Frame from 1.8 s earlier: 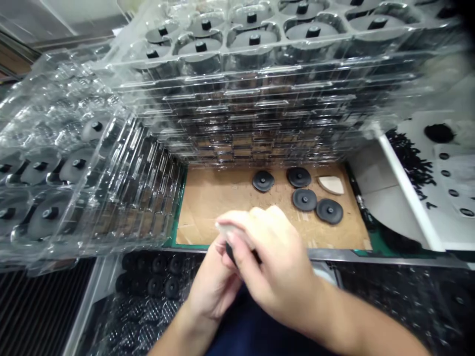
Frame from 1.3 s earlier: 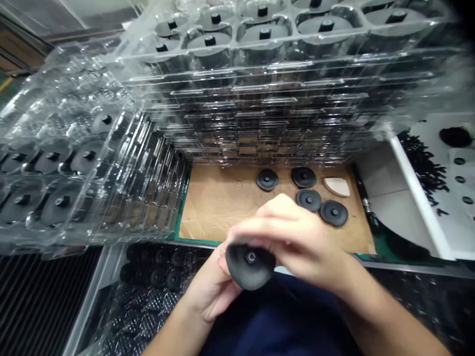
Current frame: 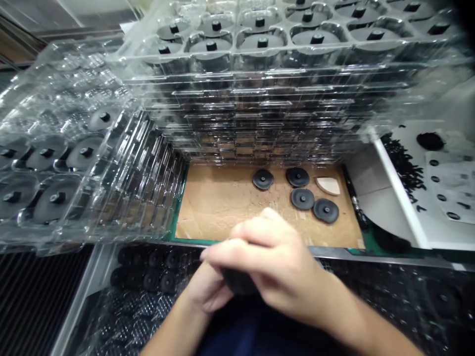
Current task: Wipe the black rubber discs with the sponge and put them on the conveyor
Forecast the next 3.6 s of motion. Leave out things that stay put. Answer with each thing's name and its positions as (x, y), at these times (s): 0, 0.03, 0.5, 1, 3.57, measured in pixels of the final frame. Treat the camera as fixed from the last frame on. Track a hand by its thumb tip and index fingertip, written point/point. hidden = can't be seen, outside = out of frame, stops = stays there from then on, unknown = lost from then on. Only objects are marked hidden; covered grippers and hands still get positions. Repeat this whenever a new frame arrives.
black rubber disc: hidden hidden (219, 239) (238, 240) (253, 262)
cream wedge sponge: hidden hidden (250, 298) (267, 229) (244, 230)
right hand: (244, 256)/(218, 266) (248, 249)/(222, 257) (249, 281)/(231, 277) (270, 243)/(254, 217) (253, 233)/(238, 237)

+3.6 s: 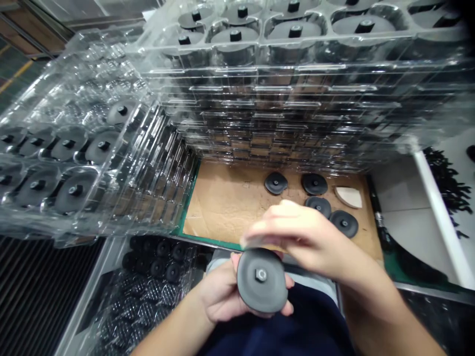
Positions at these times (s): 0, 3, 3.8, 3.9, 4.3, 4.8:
black rubber disc: (262, 280) (234, 248) (226, 243) (214, 251) (235, 262) (222, 290)
cream wedge sponge: (254, 242) hidden (224, 249) (210, 238) (237, 220) (254, 209)
left hand: (236, 256)/(281, 263) (229, 259)/(232, 225) (225, 252)/(233, 220) (223, 252)/(236, 224) (228, 266)/(241, 226) (191, 287)/(230, 257)
right hand: (263, 246)/(247, 249) (231, 230)/(210, 237) (217, 251)/(202, 245) (221, 251)/(203, 233) (253, 255)/(229, 251) (268, 220)/(261, 207)

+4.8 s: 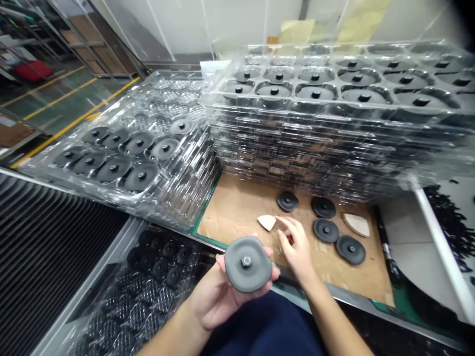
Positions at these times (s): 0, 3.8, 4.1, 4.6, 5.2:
black rubber disc: hidden outside outside (276, 245) (248, 228)
right hand: (279, 230)/(273, 218) outside outside (303, 261)/(282, 242) (278, 249)/(284, 212)

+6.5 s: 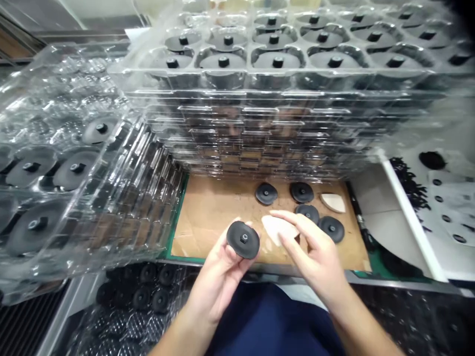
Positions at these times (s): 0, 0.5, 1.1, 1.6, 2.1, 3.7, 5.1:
cream wedge sponge: (278, 230) (252, 281) (256, 246) (258, 228) (261, 240) (248, 261) hidden
black rubber disc: (243, 239) (254, 260) (245, 267) (238, 272) (234, 258) (237, 249) (255, 279)
left hand: (240, 248)/(242, 224) (263, 272)/(254, 233) unknown
right hand: (272, 238)/(264, 224) (266, 282)/(245, 266) (262, 274)/(237, 271) (261, 227)/(247, 220) (263, 248)/(257, 234) (240, 252)/(225, 250) (272, 270)/(244, 271)

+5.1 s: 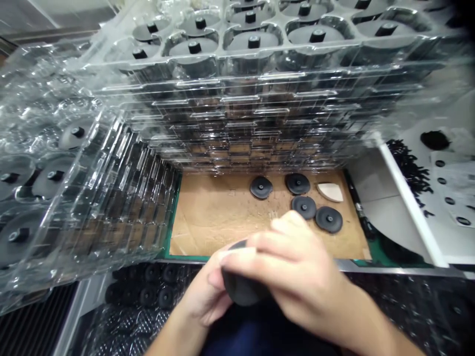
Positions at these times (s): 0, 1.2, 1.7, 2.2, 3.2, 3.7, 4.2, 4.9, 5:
cream wedge sponge: hidden (271, 265) (234, 270) (255, 289) (276, 248) (264, 244) (242, 236) (221, 258) (238, 283)
black rubber disc: (243, 277) (228, 250) (231, 255) (248, 266) (249, 274) (247, 267) (246, 261) (239, 243) (231, 253)
left hand: (242, 253)/(256, 239) (237, 270)/(216, 228) (237, 260)/(231, 229) (246, 276)/(255, 239) (237, 282)/(260, 247) unknown
right hand: (254, 270)/(226, 272) (272, 251)/(263, 249) (230, 266)/(212, 264) (268, 289)/(252, 298) (276, 249)/(269, 241) (263, 259)/(243, 254) (258, 239)/(234, 240) (247, 261)/(228, 249) (233, 269)/(216, 269)

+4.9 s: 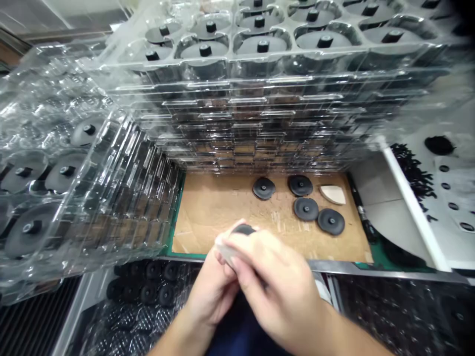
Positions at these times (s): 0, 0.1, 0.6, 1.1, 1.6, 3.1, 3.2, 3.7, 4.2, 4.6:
cream wedge sponge: (227, 253) (243, 278) (251, 246) (248, 236) (273, 245) (265, 250) (267, 251) (257, 252) (259, 241) (259, 235)
black rubber disc: (243, 240) (236, 250) (244, 265) (244, 272) (238, 256) (229, 256) (233, 257) (246, 276) (236, 261) (227, 248)
left hand: (240, 264)/(240, 225) (243, 267)/(239, 226) (237, 279)/(248, 233) (237, 284)/(256, 244) (219, 266)/(245, 231) (207, 271)/(231, 230) (212, 271)/(234, 231) (234, 281)/(261, 245) unknown
right hand: (253, 257)/(234, 245) (239, 265)/(222, 264) (268, 267)/(248, 259) (265, 241)/(245, 235) (272, 250)/(267, 236) (268, 244)/(260, 235) (270, 246)/(263, 234) (256, 254)/(234, 256) (241, 259)/(218, 259) (260, 235)/(253, 230)

